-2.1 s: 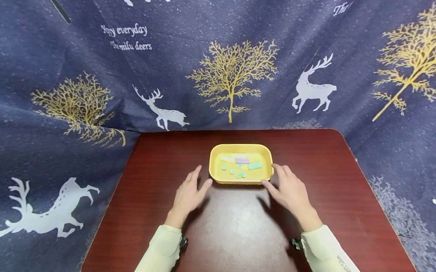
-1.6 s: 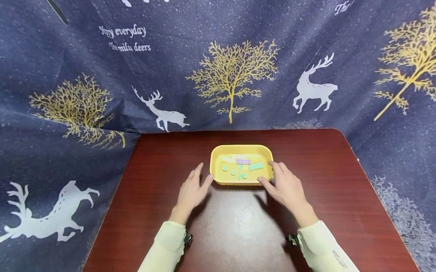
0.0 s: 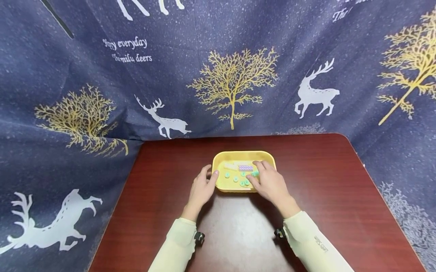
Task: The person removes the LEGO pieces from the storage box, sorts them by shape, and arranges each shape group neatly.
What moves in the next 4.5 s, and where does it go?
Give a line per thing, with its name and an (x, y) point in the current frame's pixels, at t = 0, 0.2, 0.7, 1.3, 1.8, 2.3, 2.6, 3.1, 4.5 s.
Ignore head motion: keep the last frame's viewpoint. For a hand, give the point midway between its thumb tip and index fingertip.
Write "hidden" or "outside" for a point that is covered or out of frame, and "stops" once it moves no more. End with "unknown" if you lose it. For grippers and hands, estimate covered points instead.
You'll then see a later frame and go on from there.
right hand: (250, 169) (248, 169) (244, 165) (240, 165) (239, 165) (240, 166) (239, 167) (242, 170) (243, 171)

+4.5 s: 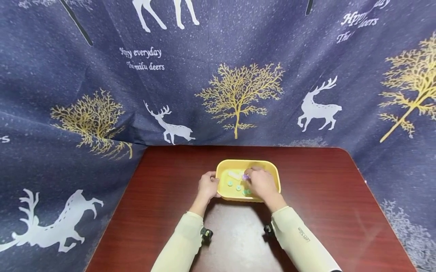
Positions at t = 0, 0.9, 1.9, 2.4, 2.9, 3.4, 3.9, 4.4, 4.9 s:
purple LEGO brick: (247, 177) (238, 184) (233, 196) (229, 202) (226, 207) (226, 210) (226, 212) stops
right hand: (245, 179) (236, 184) (230, 197) (227, 203) (224, 208) (224, 211) (225, 213) (225, 215) (226, 217)

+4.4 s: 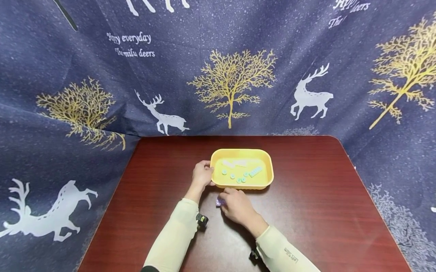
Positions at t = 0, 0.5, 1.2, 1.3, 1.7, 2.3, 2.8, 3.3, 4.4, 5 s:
right hand: (220, 204) (220, 206) (219, 205) (219, 204) (219, 198) (227, 185) (236, 176) (240, 172) (247, 171) (249, 172)

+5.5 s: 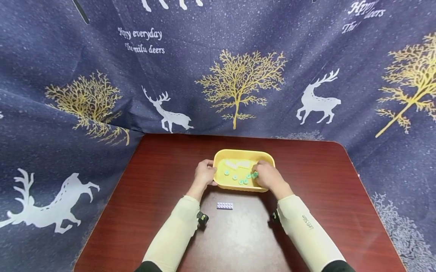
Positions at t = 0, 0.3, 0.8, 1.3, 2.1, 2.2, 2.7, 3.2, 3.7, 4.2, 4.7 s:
long green LEGO brick: (255, 175) (255, 175) (254, 174) (256, 170) (253, 171) (252, 171) (248, 176) (247, 183) (246, 191) (245, 196) (245, 200)
right hand: (256, 176) (256, 176) (256, 176) (253, 171) (249, 170) (248, 170) (244, 175) (243, 183) (242, 191) (241, 196) (241, 202)

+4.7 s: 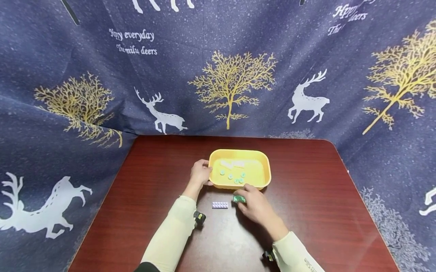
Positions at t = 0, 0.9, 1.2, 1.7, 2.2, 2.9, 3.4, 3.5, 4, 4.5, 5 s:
right hand: (235, 200) (236, 205) (237, 206) (238, 206) (239, 197) (237, 181) (234, 174) (234, 173) (230, 169) (229, 168) (225, 167)

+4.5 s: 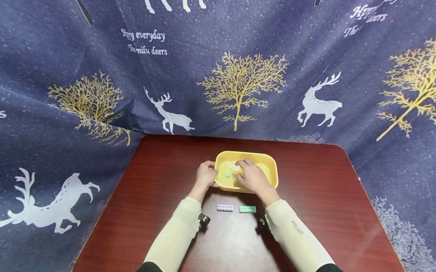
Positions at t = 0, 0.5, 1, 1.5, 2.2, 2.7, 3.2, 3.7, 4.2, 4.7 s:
pale yellow LEGO brick: (233, 166) (233, 166) (233, 166) (233, 166) (232, 168) (235, 169) (240, 168) (247, 170) (251, 171) (257, 174)
right hand: (236, 170) (232, 169) (232, 168) (232, 169) (236, 173) (238, 170) (239, 169) (244, 169) (249, 172) (255, 174)

